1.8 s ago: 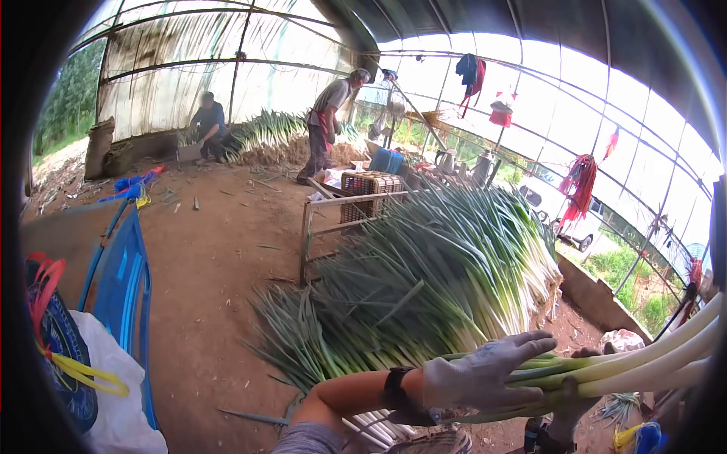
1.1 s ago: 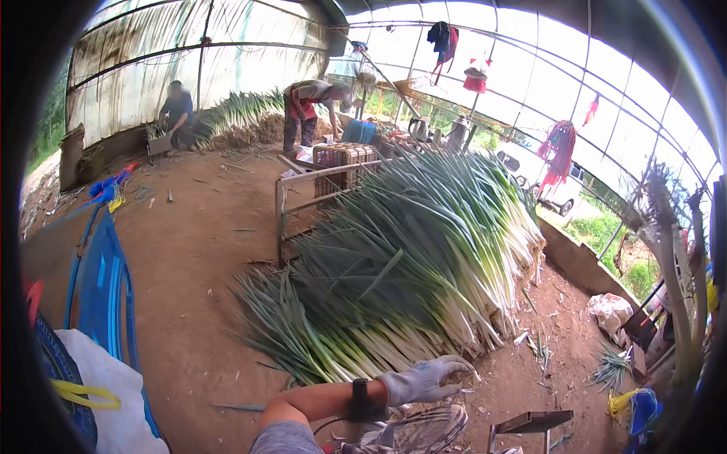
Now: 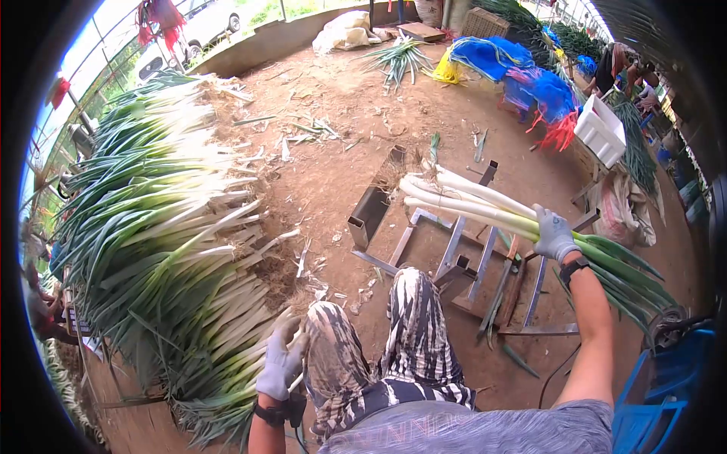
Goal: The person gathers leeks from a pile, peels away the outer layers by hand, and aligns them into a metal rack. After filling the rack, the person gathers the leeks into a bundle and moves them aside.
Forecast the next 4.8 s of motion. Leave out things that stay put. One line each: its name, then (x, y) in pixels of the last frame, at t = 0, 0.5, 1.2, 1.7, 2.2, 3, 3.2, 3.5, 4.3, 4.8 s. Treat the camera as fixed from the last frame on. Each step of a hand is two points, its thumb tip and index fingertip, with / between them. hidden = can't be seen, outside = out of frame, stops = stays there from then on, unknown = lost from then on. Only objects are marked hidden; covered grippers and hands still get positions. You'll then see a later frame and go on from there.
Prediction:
bunch of leeks: (525, 225) (487, 239) (503, 255) (472, 247) (475, 241) stops
pair of leeks: hidden hidden hidden hidden (241, 349) (241, 349) (241, 349) (245, 349) (254, 336) (253, 338)
left hand: (305, 336)/(296, 320) (370, 238)/(355, 223) (216, 278)/(215, 276) (275, 300)/(267, 296) (292, 369)/(290, 368) (259, 356)/(255, 346) (260, 348)/(258, 341) (268, 357)/(259, 351) (275, 341)/(268, 334) (275, 343)/(271, 337)
right hand: (538, 240)/(536, 208) (501, 255)/(498, 224) (515, 264)/(515, 235) (454, 212)/(454, 188) (454, 247)/(451, 230) (457, 246)/(458, 243) (456, 246)/(458, 244) (459, 247)/(461, 245) stops

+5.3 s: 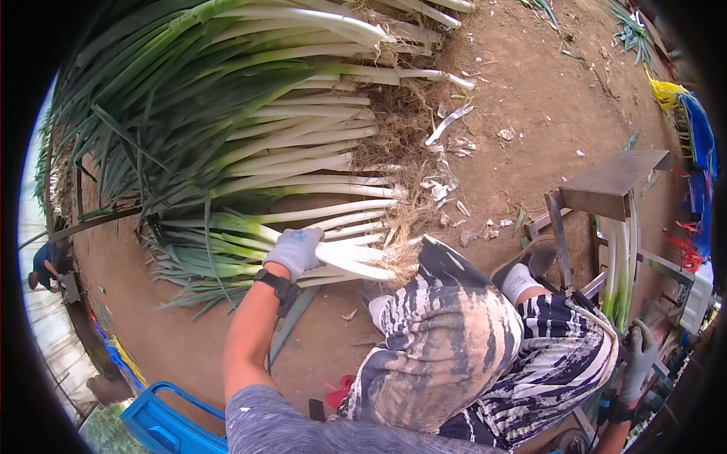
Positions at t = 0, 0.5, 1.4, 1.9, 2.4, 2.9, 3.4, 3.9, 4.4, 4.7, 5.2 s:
pair of leeks: (293, 244) (303, 211) (270, 234) hidden hidden hidden hidden hidden (676, 391) (664, 363) (657, 355)
left hand: (319, 256)/(318, 239) (325, 219)/(330, 196) (292, 234)/(294, 217) unknown
right hand: (638, 329)/(636, 322) (637, 332)/(637, 324) (637, 329)/(635, 321) (636, 326)/(650, 305) unknown

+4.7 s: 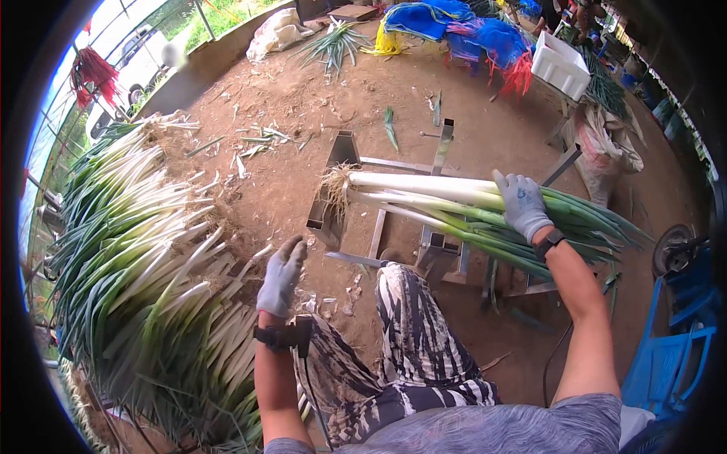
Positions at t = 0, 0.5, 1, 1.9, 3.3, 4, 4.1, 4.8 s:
pair of leeks: (477, 192) (451, 210) (473, 200) (455, 240) (418, 220) stops
left hand: (303, 245)/(292, 236) (326, 212)/(325, 220) (228, 249)/(217, 245) (279, 236)/(268, 221) (222, 314)/(221, 308) (252, 366)/(240, 357) (250, 365)/(240, 356) (250, 368)/(245, 362)
right hand: (511, 201)/(499, 173) (496, 219)/(483, 188) (513, 215)/(506, 186) (452, 242)/(447, 222) (454, 198)/(451, 189) (439, 205)/(441, 205) (440, 205)/(443, 204) (452, 199)/(456, 197)

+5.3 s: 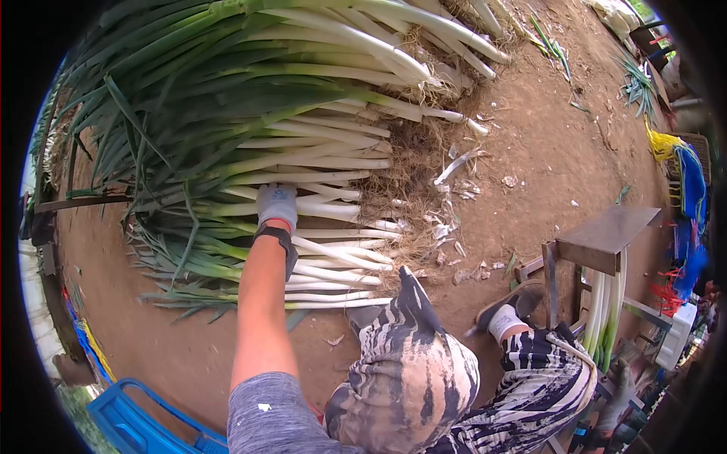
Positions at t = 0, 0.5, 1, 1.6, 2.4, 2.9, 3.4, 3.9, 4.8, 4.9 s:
bunch of three leeks: (278, 204) (270, 242) (264, 217) (278, 244) (301, 218) (300, 229) (286, 251) (291, 242) (278, 283) (279, 293)
left hand: (289, 207)/(291, 195) (291, 250)/(298, 244) (305, 225)/(310, 219) (325, 259)/(327, 256) (344, 218)/(347, 213) (338, 238)/(343, 233) (327, 271)/(335, 264) (341, 257)/(351, 231) (370, 302)/(388, 283) (381, 313)/(400, 293)

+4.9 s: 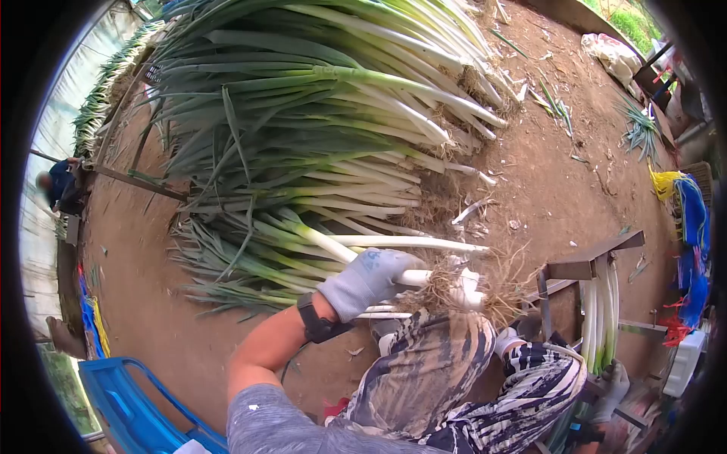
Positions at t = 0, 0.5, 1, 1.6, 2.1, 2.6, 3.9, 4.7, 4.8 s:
bunch of three leeks: (346, 255) (320, 251) hidden hidden (346, 277) outside (380, 351) (375, 342) (376, 345)
thin leek: hidden hidden outside (75, 117) (351, 249) stops
left hand: (409, 283)/(423, 267) (357, 240)/(352, 187) unknown
right hand: (619, 364)/(613, 361) (614, 359)/(613, 355) (574, 438)/(639, 367) (599, 356)/(630, 315) (506, 371)/(534, 314) (320, 411)/(314, 371) (395, 345)/(370, 324) (379, 344)/(357, 330) (373, 346)/(352, 334)

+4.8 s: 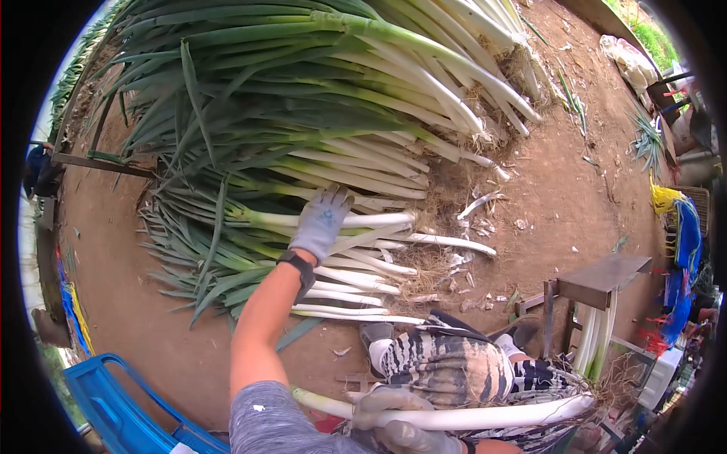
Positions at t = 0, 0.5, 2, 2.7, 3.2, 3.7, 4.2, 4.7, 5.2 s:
bunch of three leeks: (398, 418) (412, 416) hidden hidden hidden hidden (638, 451) (596, 392) (564, 383)
thin leek: (352, 242) (352, 242) hidden hidden (327, 310) (476, 390) hidden hidden hidden
left hand: (339, 213)/(347, 202) (360, 186)/(363, 174) unknown

